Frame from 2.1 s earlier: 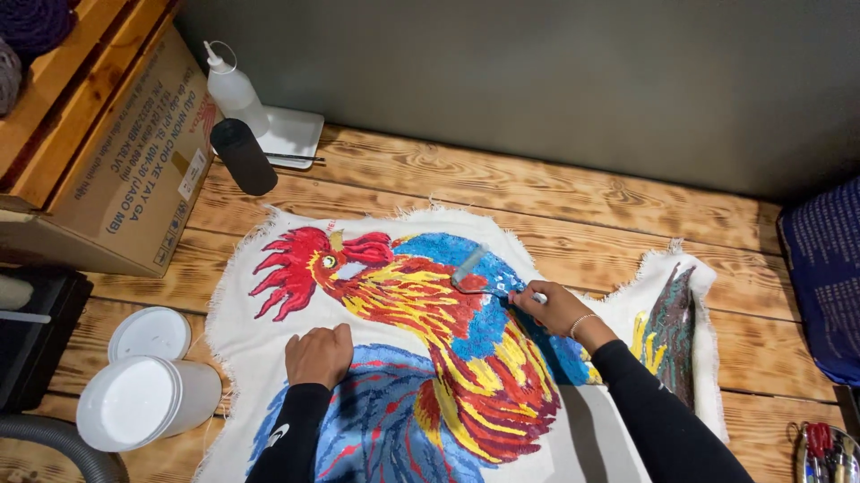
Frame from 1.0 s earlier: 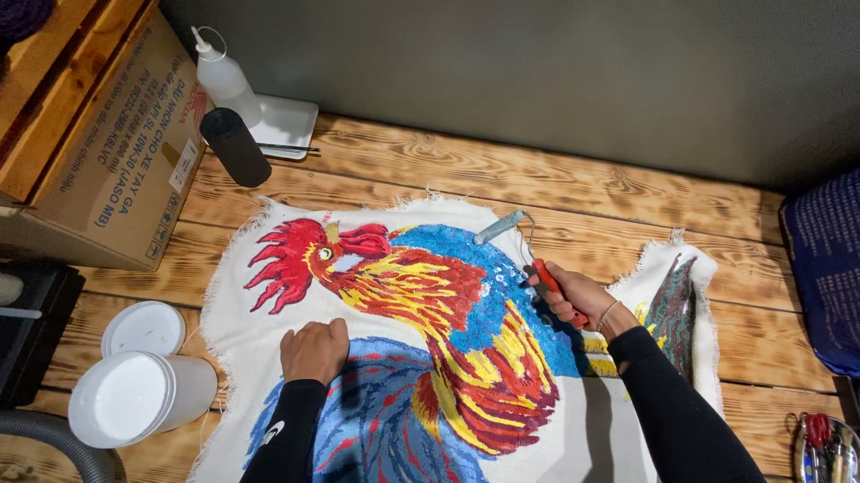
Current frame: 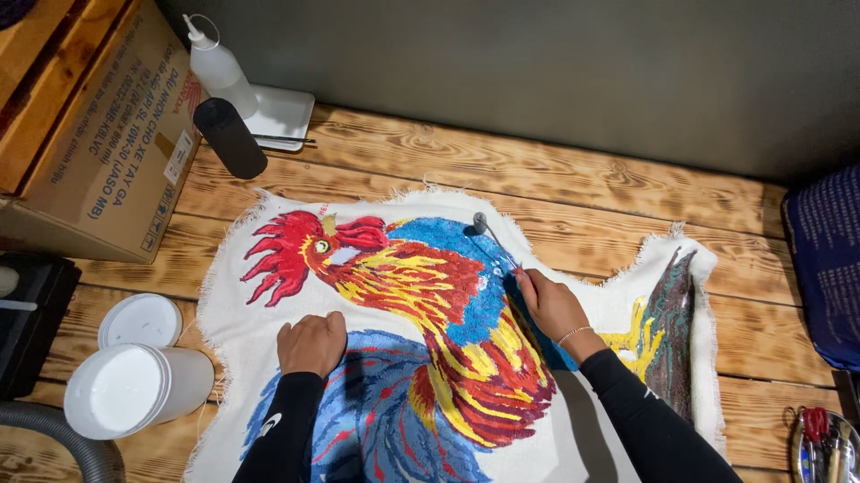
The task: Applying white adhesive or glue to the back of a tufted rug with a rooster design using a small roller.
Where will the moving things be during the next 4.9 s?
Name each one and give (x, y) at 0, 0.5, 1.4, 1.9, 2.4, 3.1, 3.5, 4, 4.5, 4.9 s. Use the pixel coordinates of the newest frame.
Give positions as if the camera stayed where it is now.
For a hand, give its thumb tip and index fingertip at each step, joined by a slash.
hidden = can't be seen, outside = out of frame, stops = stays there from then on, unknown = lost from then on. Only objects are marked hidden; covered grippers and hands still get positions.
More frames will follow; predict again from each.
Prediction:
small glue roller with red handle: (501, 251) (509, 245) (512, 246) (545, 255) (539, 258) (557, 290) (542, 300) (517, 347) (508, 322) (505, 320)
right hand: (519, 278)/(523, 278) (525, 279)/(522, 285) (533, 258)/(519, 285) (569, 270)/(587, 300) (557, 276)/(576, 311) (576, 313)/(600, 347) (558, 322)/(578, 360) (513, 369)/(502, 382) (501, 339)/(489, 352) (495, 337)/(483, 353)

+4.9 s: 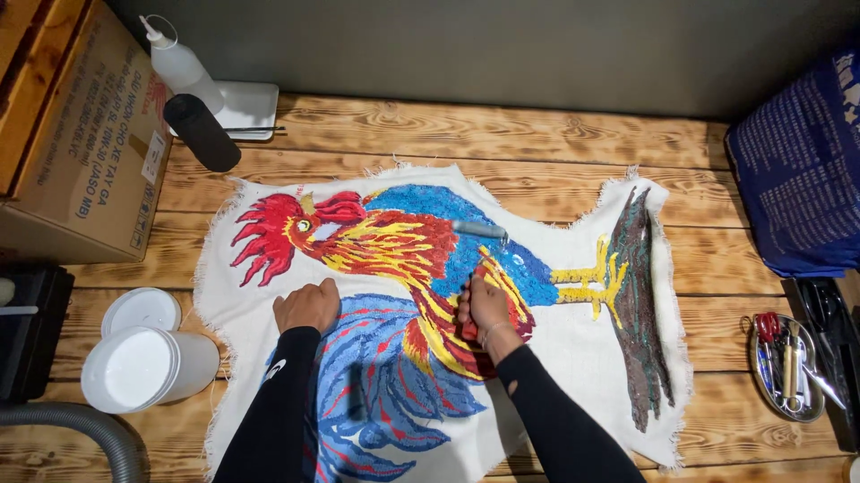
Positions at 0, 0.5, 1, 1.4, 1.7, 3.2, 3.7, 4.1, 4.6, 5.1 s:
small glue roller with red handle: (482, 256) (474, 260) (471, 265) (467, 255) (463, 252) (569, 248) (549, 223) (547, 228) (535, 220) (525, 213)
right hand: (475, 273)/(466, 288) (467, 283)/(461, 300) (473, 290)/(471, 311) (465, 280)/(464, 301) (460, 272)/(457, 292) (578, 265)/(583, 294) (568, 238)/(589, 263) (562, 243)/(577, 267) (548, 238)/(562, 266) (535, 230)/(542, 257)

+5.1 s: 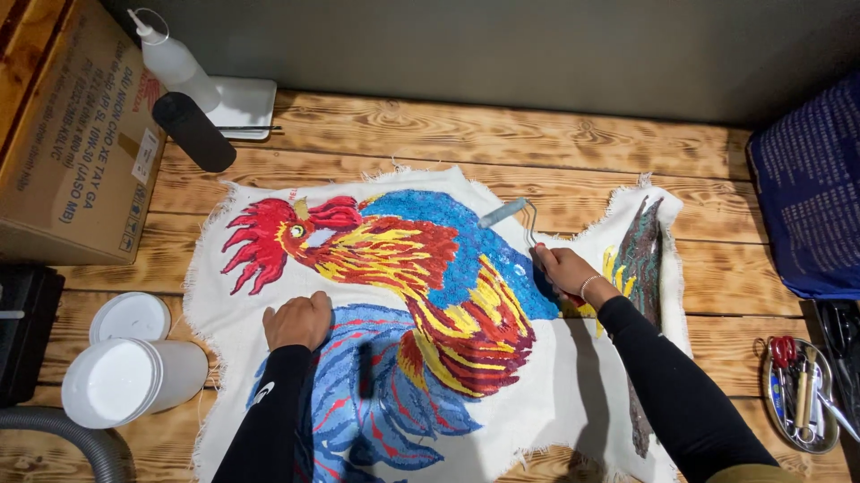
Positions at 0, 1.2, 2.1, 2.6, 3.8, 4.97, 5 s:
small glue roller with red handle: (528, 229) (559, 260) (542, 268) (545, 285) (555, 316) (93, 429) (93, 433)
left hand: (313, 295)/(309, 315) (319, 296)/(311, 316) (318, 300)/(311, 317) (315, 301)/(310, 320) (314, 387)/(307, 363) (168, 425)/(75, 406) (168, 424)/(75, 405)
right hand: (538, 248)/(545, 276) (588, 275)/(589, 279) (560, 287)/(572, 308) (569, 307)/(585, 329) (576, 336)/(598, 364) (151, 465)/(172, 444) (149, 466)/(171, 445)

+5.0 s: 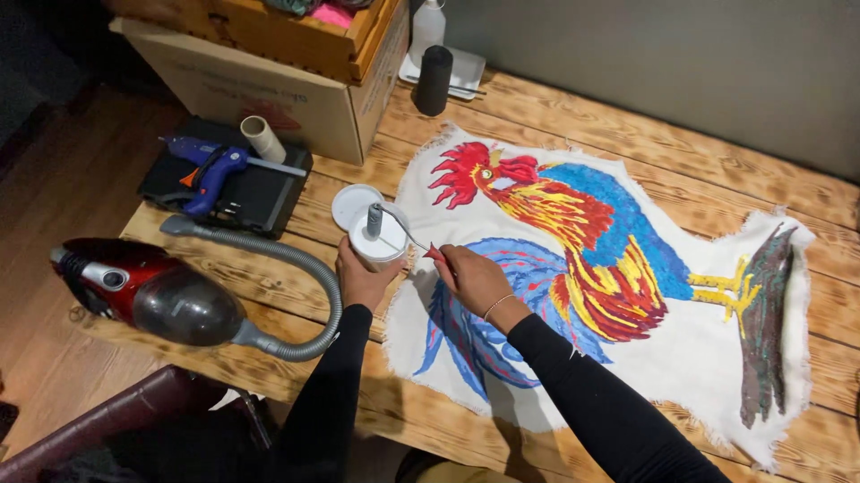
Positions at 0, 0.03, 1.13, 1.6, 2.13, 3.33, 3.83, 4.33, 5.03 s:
small glue roller with red handle: (406, 233) (403, 237) (409, 230) (445, 249) (681, 299) (695, 295) (678, 258) (676, 267) (704, 298)
left hand: (404, 267)/(349, 236) (404, 267)/(349, 235) (403, 267)/(349, 235) (397, 285)/(375, 278) (489, 287)/(480, 286) (574, 289)/(564, 288) (571, 288)/(562, 286) (575, 287)/(566, 286) (586, 292)/(575, 292)
right hand: (438, 266)/(444, 261) (435, 267)/(442, 262) (431, 270)/(437, 267) (472, 274)/(451, 288) (678, 324)/(663, 335) (699, 321)/(691, 337) (679, 276)/(674, 294) (684, 289)/(680, 307) (719, 330)/(715, 342)

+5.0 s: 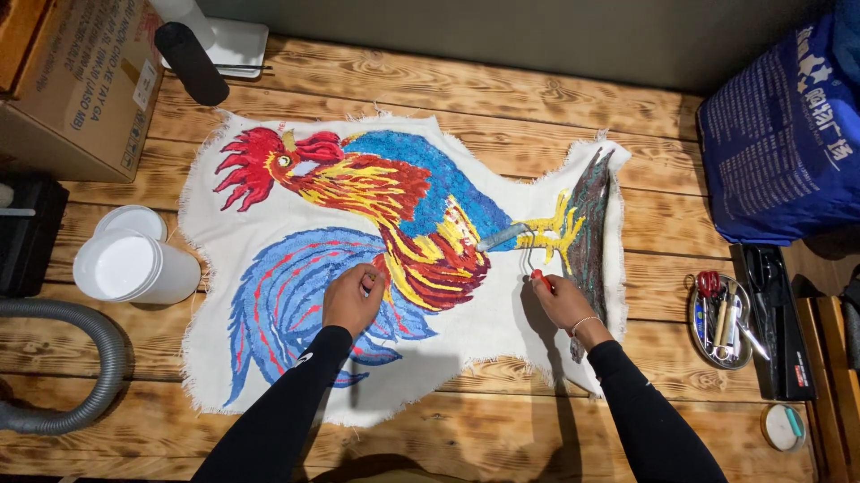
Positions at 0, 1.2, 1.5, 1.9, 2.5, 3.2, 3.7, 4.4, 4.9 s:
small glue roller with red handle: (523, 250) (457, 218) (484, 227) (474, 197) (474, 199) (501, 228) (499, 233) (499, 247) (505, 249)
left hand: (382, 277)/(376, 277) (362, 274)/(357, 274) (353, 261)/(345, 256) (355, 257)/(349, 253) (464, 310)/(462, 295) (480, 374)/(475, 346) stops
right hand: (534, 281)/(540, 291) (472, 240)/(480, 252) (504, 251)/(508, 266) (487, 214)/(494, 235) (489, 221)/(500, 231) (525, 241)/(533, 243) (522, 251)/(531, 250) (524, 277)/(531, 275) (525, 282)/(530, 278)

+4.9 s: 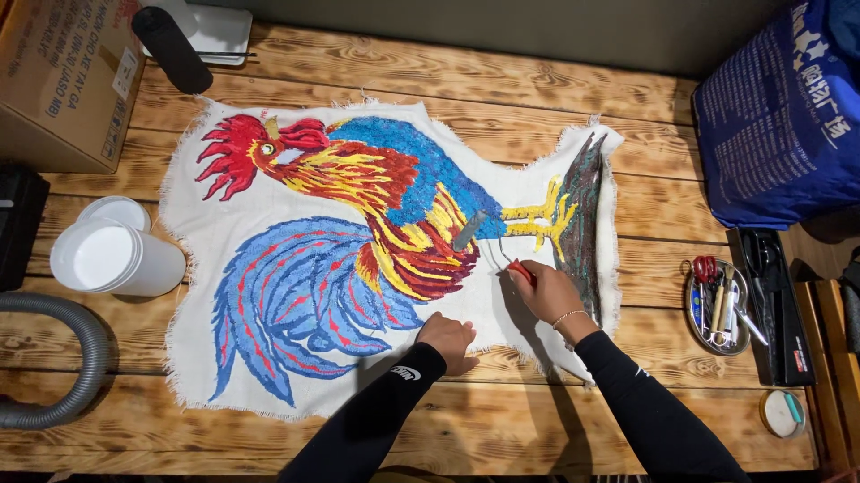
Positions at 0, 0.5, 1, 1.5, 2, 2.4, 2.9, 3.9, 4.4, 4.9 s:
small glue roller with red handle: (492, 240) (478, 219) (488, 227) (496, 251) (455, 234) (487, 249) (476, 247) (465, 223) (486, 254) (436, 188)
left hand: (473, 364)/(465, 336) (468, 364)/(467, 329) (469, 364)/(467, 328) (472, 365)/(461, 328) (474, 368)/(460, 341) (475, 367)/(456, 345) (478, 367)/(461, 346) (479, 376)/(457, 346) (478, 377)/(454, 349) (479, 385)/(456, 349)
right hand: (512, 273)/(517, 269) (500, 245)/(509, 244) (509, 244)/(515, 246) (519, 269)/(524, 282) (474, 257)/(483, 273) (505, 257)/(529, 279) (494, 269)/(514, 293) (479, 242)/(498, 269) (501, 283)/(518, 312) (446, 206)/(469, 232)

